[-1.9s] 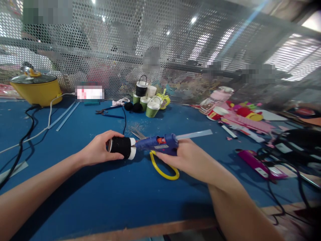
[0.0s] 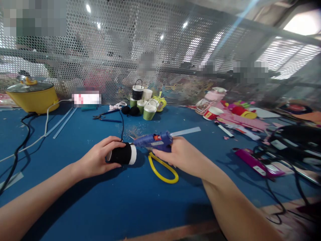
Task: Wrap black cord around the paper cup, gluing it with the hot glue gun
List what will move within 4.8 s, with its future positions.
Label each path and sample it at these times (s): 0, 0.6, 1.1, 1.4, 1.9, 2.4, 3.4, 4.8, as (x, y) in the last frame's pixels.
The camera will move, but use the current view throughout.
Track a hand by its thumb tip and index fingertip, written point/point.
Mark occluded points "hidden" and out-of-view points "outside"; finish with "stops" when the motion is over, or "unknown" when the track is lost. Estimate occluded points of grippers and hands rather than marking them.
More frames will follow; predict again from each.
paper cup wrapped in black cord: (122, 154) (122, 151) (120, 148) (121, 149) (123, 152) (121, 147) (127, 157) (129, 160)
blue hot glue gun: (155, 141) (157, 144) (158, 146) (158, 142) (155, 140) (156, 125) hidden (162, 137)
black cord: (123, 127) (123, 127) (123, 127) (123, 127) (123, 127) (123, 127) (137, 135) (133, 135)
left hand: (120, 162)/(126, 146) (121, 160)/(123, 142) (121, 156)/(120, 140) (121, 159)/(123, 141) (121, 161)/(126, 145) (121, 156)/(122, 137) (125, 168)/(128, 140) (125, 173)/(132, 151)
right hand: (154, 148)/(162, 154) (155, 150)/(163, 158) (155, 153)/(158, 159) (156, 149)/(161, 156) (153, 147)/(162, 155) (157, 126)/(159, 136) (133, 130)/(136, 135) (130, 141)/(140, 146)

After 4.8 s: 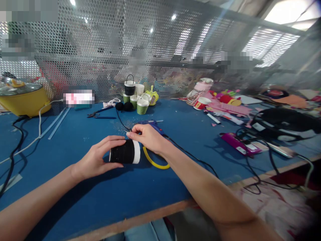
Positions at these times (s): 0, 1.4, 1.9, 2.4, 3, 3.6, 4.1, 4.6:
paper cup wrapped in black cord: (125, 151) (122, 149) (125, 155) (121, 148) (117, 144) stops
blue hot glue gun: (154, 127) (154, 127) (154, 127) (149, 125) (156, 126) (150, 136) (150, 138) (150, 140)
black cord: (126, 129) (122, 126) (117, 123) stops
left hand: (122, 164)/(126, 143) (124, 157)/(123, 138) (124, 162)/(127, 143) (121, 156)/(123, 139) (118, 150)/(119, 134) stops
right hand: (124, 134)/(134, 138) (132, 125)/(125, 134) (120, 119)/(118, 132) (155, 131)/(154, 129) (147, 136)/(148, 139) (148, 144)/(155, 151) (148, 145)/(153, 151) (148, 147)/(156, 153)

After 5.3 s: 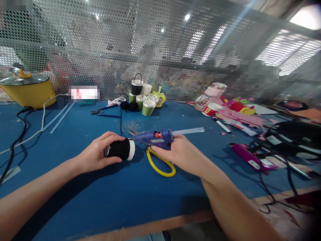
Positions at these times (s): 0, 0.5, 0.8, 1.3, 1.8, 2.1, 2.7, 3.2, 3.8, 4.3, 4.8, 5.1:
blue hot glue gun: (156, 138) (154, 137) (156, 138) (156, 142) (157, 143) (157, 140) (155, 136) (153, 121) (157, 128) stops
black cord: (121, 123) (121, 123) (121, 123) (121, 123) (121, 123) (121, 123) (121, 123) (121, 123) (122, 126) (135, 130) stops
left hand: (121, 158)/(125, 140) (121, 159)/(126, 142) (121, 157)/(124, 140) (120, 150)/(119, 136) (120, 148)/(119, 135) (120, 149)/(120, 136) (122, 156)/(124, 139) (120, 155)/(125, 140) (121, 158)/(128, 142) (123, 156)/(124, 138) (124, 161)/(126, 141) (123, 163)/(127, 141)
right hand: (153, 145)/(164, 153) (152, 144)/(165, 152) (153, 146)/(162, 153) (153, 150)/(164, 157) (153, 150)/(161, 156) (153, 148)/(159, 155) (152, 143)/(161, 151) (153, 123)/(156, 130) (118, 131)/(122, 139) (133, 120)/(135, 126) (133, 121)/(136, 127) (130, 125)/(134, 132)

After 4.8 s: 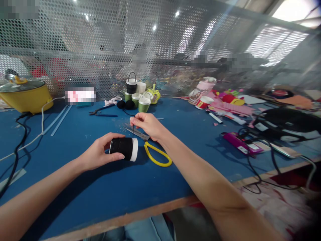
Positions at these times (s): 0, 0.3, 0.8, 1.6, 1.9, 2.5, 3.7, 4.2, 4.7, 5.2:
paper cup wrapped in black cord: (124, 149) (124, 148) (124, 146) (123, 143) (120, 138) (120, 140) (123, 149) (122, 146) (119, 143) (120, 144)
blue hot glue gun: (152, 123) (152, 123) (152, 123) (152, 123) (152, 123) (152, 123) (150, 122) (158, 118) (155, 136) (154, 137)
black cord: (133, 128) (131, 127) (128, 124) (127, 123) (122, 119) (122, 121) (119, 119) stops
left hand: (124, 155)/(125, 138) (123, 157)/(126, 137) (123, 157)/(126, 137) (123, 152)/(123, 133) (121, 146)/(119, 129) (121, 143)/(121, 130) (124, 156)/(127, 139) (121, 153)/(124, 136) (120, 148)/(120, 133) (120, 149)/(121, 134)
right hand: (130, 118)/(133, 124) (127, 122)/(132, 128) (126, 128)/(130, 133) (122, 130)/(132, 132) (130, 119)/(135, 129) (130, 134)/(133, 139) (152, 121)/(152, 120) (156, 127)/(158, 129) (151, 142)/(152, 147) (151, 144)/(157, 151)

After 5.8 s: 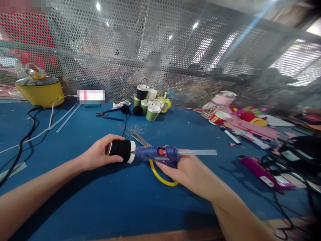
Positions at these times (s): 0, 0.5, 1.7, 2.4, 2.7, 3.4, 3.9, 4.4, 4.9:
blue hot glue gun: (160, 154) (161, 147) (160, 151) (158, 144) (159, 145) (160, 149) (161, 146) (159, 143) (160, 127)
right hand: (158, 161)/(161, 165) (157, 154)/(161, 161) (157, 158)/(162, 166) (155, 151)/(166, 164) (155, 152)/(167, 164) (156, 157)/(158, 162) (157, 153)/(161, 162) (155, 151)/(167, 164) (160, 129)/(162, 137)

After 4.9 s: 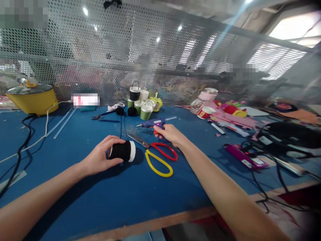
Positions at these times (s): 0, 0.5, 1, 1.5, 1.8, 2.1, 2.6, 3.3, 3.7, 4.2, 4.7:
paper cup wrapped in black cord: (122, 151) (124, 153) (124, 155) (126, 159) (127, 159) (128, 158) (127, 157) (127, 154) (125, 148) (123, 152) (126, 157)
blue hot glue gun: (153, 125) (161, 134) stops
black cord: (121, 127) (122, 130) (137, 136) (136, 137) (134, 136) (132, 132) (131, 132) (129, 131) (128, 130) (127, 131) (120, 124)
left hand: (122, 159)/(125, 143) (123, 161)/(128, 146) (125, 161)/(126, 143) (126, 167)/(128, 148) (126, 168)/(129, 147) (126, 169)/(130, 148) (125, 167)/(130, 147) (125, 164)/(128, 144) (125, 160)/(124, 137) (125, 159)/(125, 140) (126, 165)/(129, 144)
right hand: (153, 127)/(156, 134) (125, 130)/(128, 142) (134, 124)/(133, 127) (132, 127)/(135, 132) (130, 132)/(134, 137) (129, 135)/(132, 140) (126, 141)/(134, 144) (126, 136)/(132, 142) (132, 140)/(136, 145) (135, 132)/(129, 136) (119, 121)/(116, 135)

